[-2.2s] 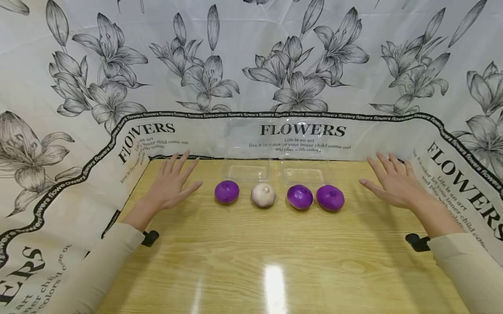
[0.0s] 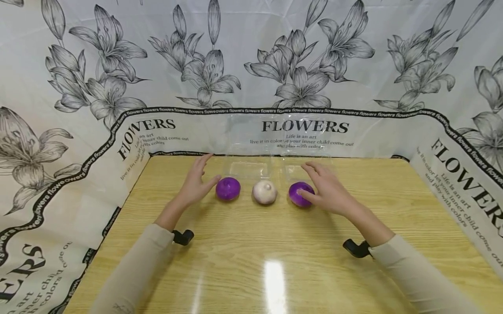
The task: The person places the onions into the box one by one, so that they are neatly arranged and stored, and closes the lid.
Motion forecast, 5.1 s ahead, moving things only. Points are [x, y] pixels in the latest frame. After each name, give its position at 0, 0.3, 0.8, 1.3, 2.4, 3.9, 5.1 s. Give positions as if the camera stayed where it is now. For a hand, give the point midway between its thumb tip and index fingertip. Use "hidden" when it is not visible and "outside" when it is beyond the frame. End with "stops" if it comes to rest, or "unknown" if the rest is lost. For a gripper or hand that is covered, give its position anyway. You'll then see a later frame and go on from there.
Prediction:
white onion: [265, 193] [265, 193] [265, 193] [265, 193] [263, 190] [252, 167] [245, 164]
right hand: [307, 177] [296, 179] [283, 184] [274, 192] [269, 190] [258, 167] [251, 164]

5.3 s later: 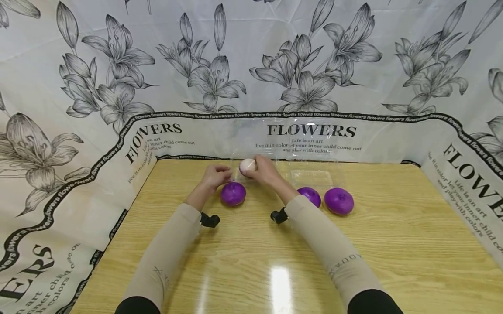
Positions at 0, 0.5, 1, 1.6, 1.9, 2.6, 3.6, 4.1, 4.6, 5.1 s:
right hand: [255, 168] [253, 169] [251, 169] [250, 170] [250, 165] [253, 173] [247, 188] [239, 190] [237, 190] [241, 191]

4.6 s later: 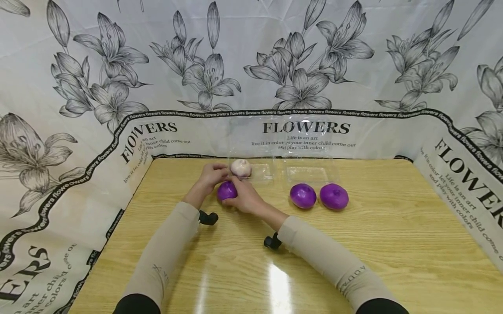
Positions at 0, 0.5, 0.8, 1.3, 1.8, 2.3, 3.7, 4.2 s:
purple onion: [228, 192] [232, 192] [236, 191] [243, 188] [252, 175] [259, 165] stops
right hand: [233, 188] [237, 189] [242, 189] [248, 184] [256, 173] [264, 163] stops

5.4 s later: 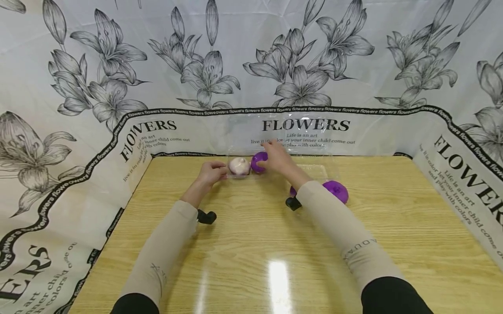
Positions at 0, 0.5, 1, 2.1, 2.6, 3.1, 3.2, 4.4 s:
right hand: [267, 153] [278, 137] [280, 131] [278, 128] [281, 132] [283, 140] [283, 142] [281, 162]

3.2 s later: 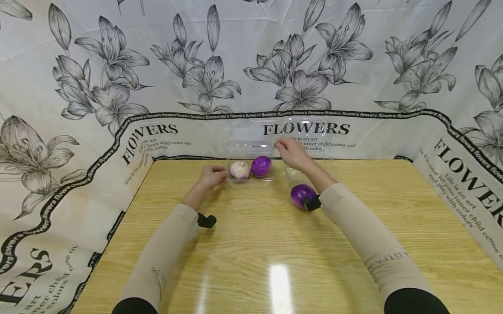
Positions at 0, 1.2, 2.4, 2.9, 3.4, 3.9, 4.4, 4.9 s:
right hand: [283, 145] [282, 165] [282, 174] [282, 176] [281, 176] [283, 169] [289, 168] [303, 171]

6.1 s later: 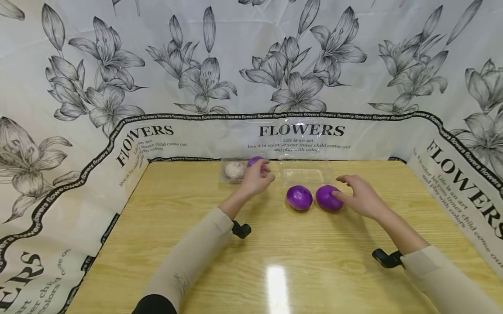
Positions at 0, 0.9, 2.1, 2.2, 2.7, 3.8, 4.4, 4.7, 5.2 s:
purple onion: [329, 198] [330, 198] [334, 197] [337, 195] [335, 184] [315, 171] [307, 170] [304, 171] [297, 173]
left hand: [280, 169] [291, 173] stops
right hand: [341, 185] [336, 196] [341, 197] [343, 196] [341, 184] [322, 170] [314, 169] [310, 170] [303, 172]

